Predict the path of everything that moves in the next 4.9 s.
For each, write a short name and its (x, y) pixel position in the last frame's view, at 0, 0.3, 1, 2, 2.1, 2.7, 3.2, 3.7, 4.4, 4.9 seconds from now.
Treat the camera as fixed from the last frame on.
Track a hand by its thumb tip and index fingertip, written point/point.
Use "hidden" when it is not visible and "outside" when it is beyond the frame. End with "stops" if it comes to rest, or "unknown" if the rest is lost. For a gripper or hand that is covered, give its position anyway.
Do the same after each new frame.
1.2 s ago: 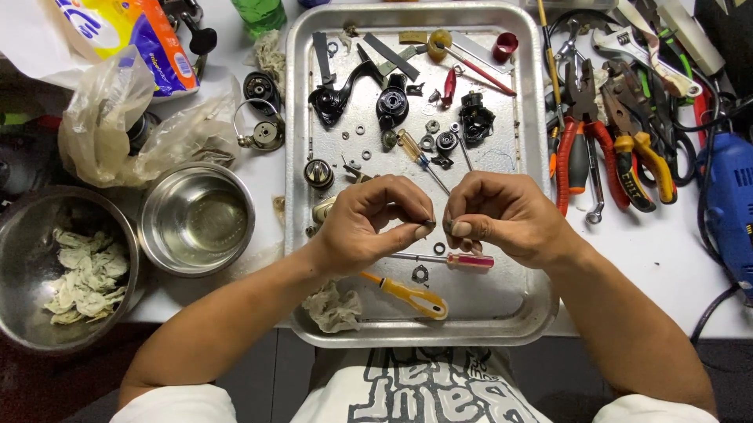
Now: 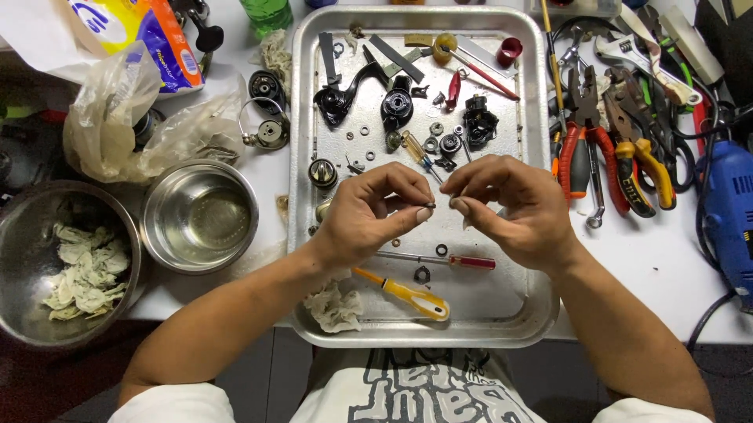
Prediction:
small round metal bearing: (429, 206) (421, 192) (411, 190) (401, 197) (398, 195) (397, 193) (401, 205) (400, 195) (401, 204) (434, 228)
left hand: (428, 212)/(424, 201) (418, 197)/(407, 165) (409, 194)/(401, 149) (401, 200)/(392, 149) (396, 199)/(388, 147) (394, 196)/(381, 145) (407, 211)/(397, 160) (401, 198)/(388, 151) (409, 212)/(394, 162) (427, 233)/(407, 190)
right hand: (456, 203)/(463, 200) (435, 222)/(447, 226) (431, 225)/(441, 228) (423, 237)/(431, 244) (425, 238)/(432, 245) (423, 238)/(430, 247) (416, 240)/(423, 247) (419, 236)/(429, 243) (419, 247)/(428, 249) (445, 232)/(452, 229)

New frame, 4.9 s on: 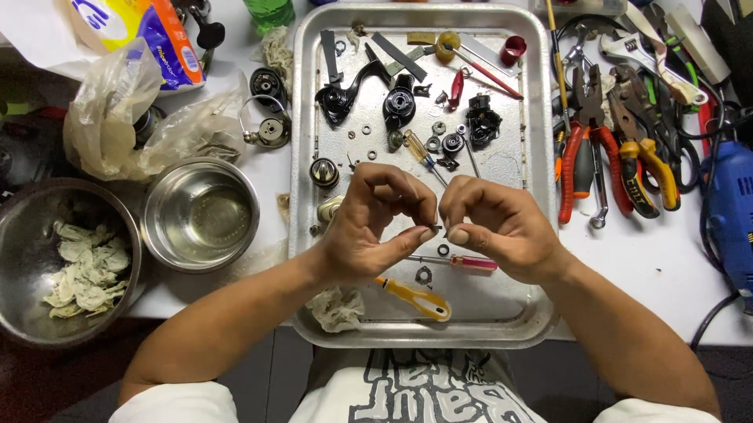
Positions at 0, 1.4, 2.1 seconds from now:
left hand: (429, 233)/(410, 189) (432, 237)/(404, 228) (433, 231)/(396, 201)
right hand: (447, 233)/(455, 230) (433, 243)/(432, 240) (435, 231)/(432, 234)

